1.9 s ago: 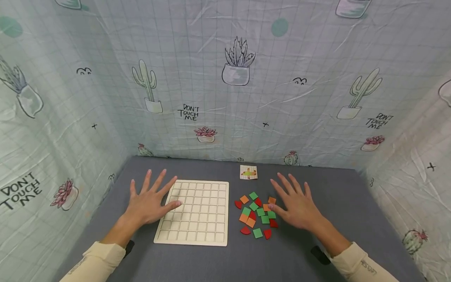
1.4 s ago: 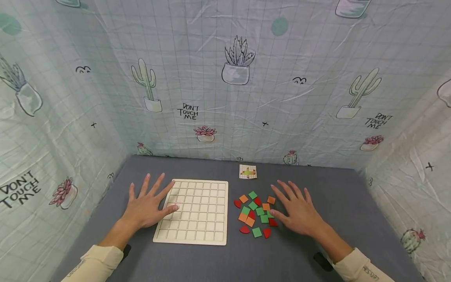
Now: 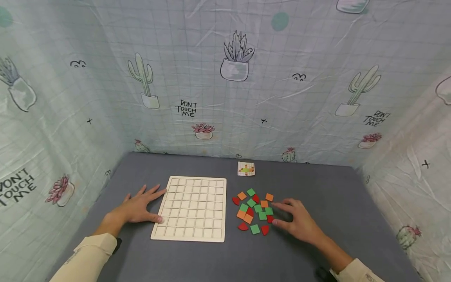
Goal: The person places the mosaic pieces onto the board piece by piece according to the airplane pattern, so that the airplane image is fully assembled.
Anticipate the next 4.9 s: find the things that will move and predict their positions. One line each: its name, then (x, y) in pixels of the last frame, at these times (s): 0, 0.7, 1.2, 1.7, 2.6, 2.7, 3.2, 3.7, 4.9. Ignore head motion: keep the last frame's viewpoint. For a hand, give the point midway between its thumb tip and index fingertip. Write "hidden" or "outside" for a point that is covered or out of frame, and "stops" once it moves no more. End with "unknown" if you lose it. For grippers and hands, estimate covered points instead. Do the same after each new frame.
red quarter-circle tile: (271, 219) (271, 219) (270, 218) (270, 218) (271, 215) (271, 214) (268, 212) (263, 210) (251, 205)
right hand: (272, 214) (270, 222) (268, 220) (267, 220) (268, 219) (267, 218) (264, 215) (259, 213) (246, 208)

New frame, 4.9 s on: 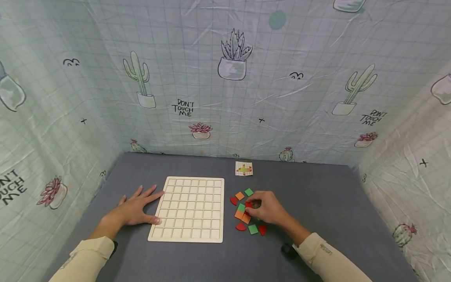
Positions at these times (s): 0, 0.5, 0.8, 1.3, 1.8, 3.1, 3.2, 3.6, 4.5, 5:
red quarter-circle tile: (249, 205) (243, 204) (240, 203) (236, 202) (230, 200) (220, 196) (219, 195) stops
right hand: (244, 208) (239, 208) (236, 207) (231, 205) (226, 204) (215, 199) (215, 199) (213, 199) stops

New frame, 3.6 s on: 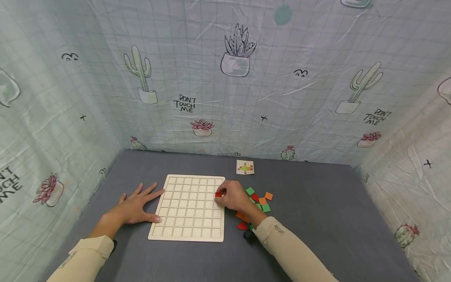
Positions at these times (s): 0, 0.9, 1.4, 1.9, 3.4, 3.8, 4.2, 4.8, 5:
right hand: (214, 198) (213, 199) (212, 198) (215, 196) (264, 197) (269, 196) (269, 198) (267, 198) (264, 199)

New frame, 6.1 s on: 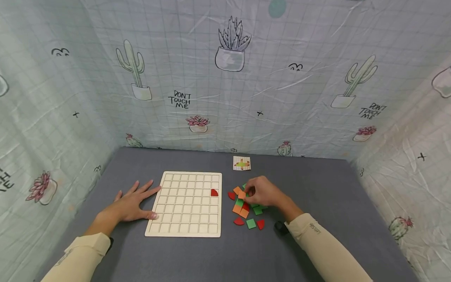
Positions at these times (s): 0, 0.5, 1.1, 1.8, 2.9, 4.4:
orange square tile: (242, 195) (234, 196) (228, 197) (222, 199) (217, 199) (215, 199)
right hand: (243, 199) (235, 199) (229, 200) (222, 202) (217, 202) (215, 202)

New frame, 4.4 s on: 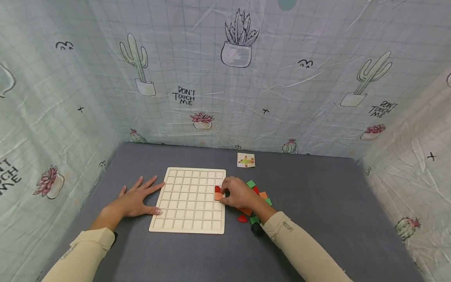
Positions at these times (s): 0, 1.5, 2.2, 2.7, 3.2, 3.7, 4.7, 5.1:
right hand: (219, 200) (217, 199) (217, 197) (230, 202) (244, 217) (243, 222) (234, 222) (236, 221)

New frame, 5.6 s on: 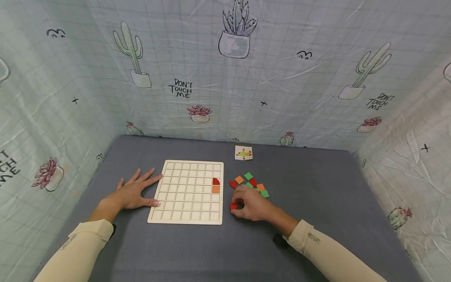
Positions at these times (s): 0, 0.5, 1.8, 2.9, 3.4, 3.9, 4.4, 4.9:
red quarter-circle tile: (234, 207) (229, 203) (219, 200) (215, 197) stops
right hand: (230, 210) (225, 208) (216, 204) (212, 201) stops

